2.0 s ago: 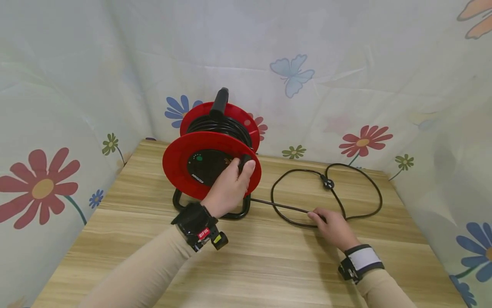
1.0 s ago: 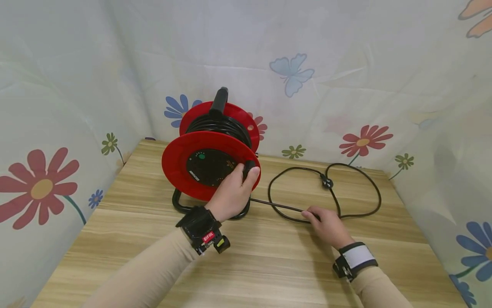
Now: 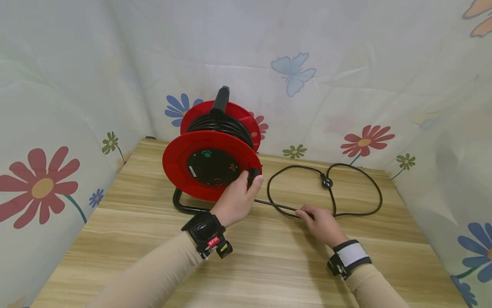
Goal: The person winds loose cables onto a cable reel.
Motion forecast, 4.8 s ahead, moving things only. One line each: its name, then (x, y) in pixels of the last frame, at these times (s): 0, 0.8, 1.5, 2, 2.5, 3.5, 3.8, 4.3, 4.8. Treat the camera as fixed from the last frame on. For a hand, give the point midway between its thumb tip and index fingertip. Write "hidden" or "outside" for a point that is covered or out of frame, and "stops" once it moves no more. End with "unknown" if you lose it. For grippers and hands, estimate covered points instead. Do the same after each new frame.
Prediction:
black power cable with plug: (334, 210) (334, 210) (332, 210) (329, 210) (325, 209) (326, 210) (328, 209) (353, 211) (361, 217)
left hand: (263, 181) (263, 182) (262, 185) (261, 189) (258, 194) (254, 200) (252, 201) (248, 203) (247, 203)
right hand: (300, 213) (298, 214) (296, 214) (292, 213) (289, 212) (296, 215) (305, 219) (343, 220) (356, 222)

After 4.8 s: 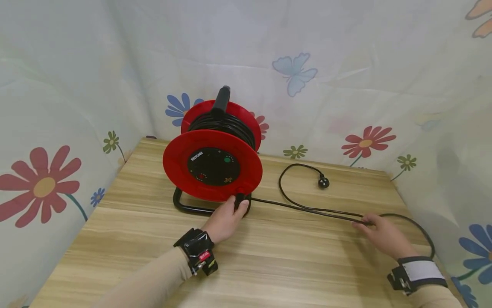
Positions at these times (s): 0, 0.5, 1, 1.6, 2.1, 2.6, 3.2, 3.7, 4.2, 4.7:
black power cable with plug: (361, 218) (354, 221) (347, 222) (343, 224) (337, 224) (330, 222) (326, 221) (332, 223) (332, 219) (326, 217)
left hand: (248, 203) (242, 206) (235, 209) (231, 210) (224, 210) (217, 209) (211, 207) (208, 205) (207, 204) (198, 200)
right hand: (357, 223) (352, 224) (345, 225) (341, 226) (335, 226) (329, 223) (323, 222) (331, 223) (333, 220) (326, 219)

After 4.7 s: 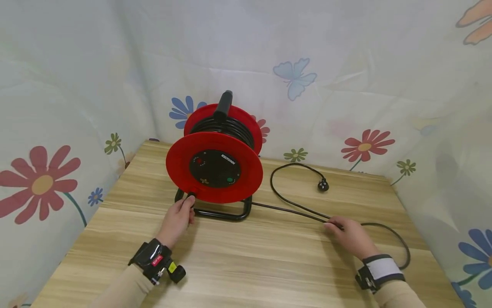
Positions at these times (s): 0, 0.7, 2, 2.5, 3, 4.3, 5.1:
black power cable with plug: (327, 221) (319, 220) (308, 220) (303, 219) (298, 219) (312, 215) (309, 215)
left hand: (199, 202) (190, 196) (182, 187) (180, 183) (179, 179) (184, 166) (188, 161)
right hand: (326, 222) (318, 221) (306, 222) (300, 221) (295, 220) (281, 218) (276, 218)

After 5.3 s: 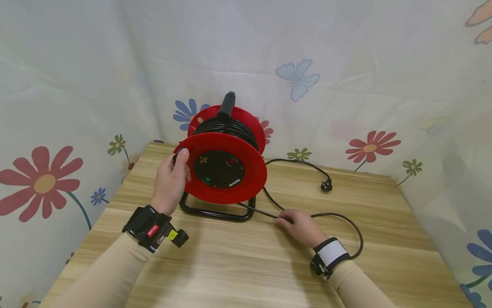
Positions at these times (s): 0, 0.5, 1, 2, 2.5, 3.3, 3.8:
black power cable with plug: (313, 216) (310, 216) (308, 215) (303, 217) (315, 214) (357, 231) (369, 244)
left hand: (193, 160) (196, 158) (202, 156) (211, 154) stops
right hand: (279, 219) (275, 219) (271, 217) (264, 216) (286, 218) (370, 191) (390, 209)

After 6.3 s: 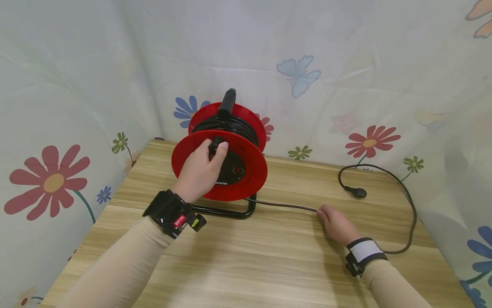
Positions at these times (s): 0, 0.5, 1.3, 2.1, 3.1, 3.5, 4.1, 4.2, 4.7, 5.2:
black power cable with plug: (391, 252) (389, 252) (388, 249) (386, 245) (384, 241) (384, 240) (380, 237) stops
left hand: (227, 152) (231, 153) (240, 155) (246, 157) (252, 161) (254, 162) (257, 166) (258, 167) (260, 166) (262, 170)
right hand: (319, 212) (317, 213) (313, 213) (309, 213) (305, 213) (303, 213) (299, 212) (298, 212) stops

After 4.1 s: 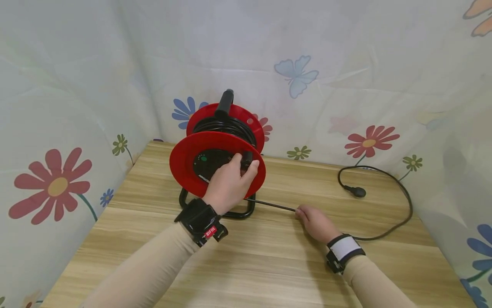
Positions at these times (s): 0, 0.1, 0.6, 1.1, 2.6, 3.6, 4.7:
black power cable with plug: (379, 237) (379, 237) (377, 236) (376, 235) (365, 218) (363, 218) (379, 224)
left hand: (255, 167) (256, 168) (258, 167) (260, 171) (260, 197) (257, 201) (255, 203)
right hand: (298, 212) (297, 212) (296, 212) (294, 211) (278, 207) (281, 211) (335, 217)

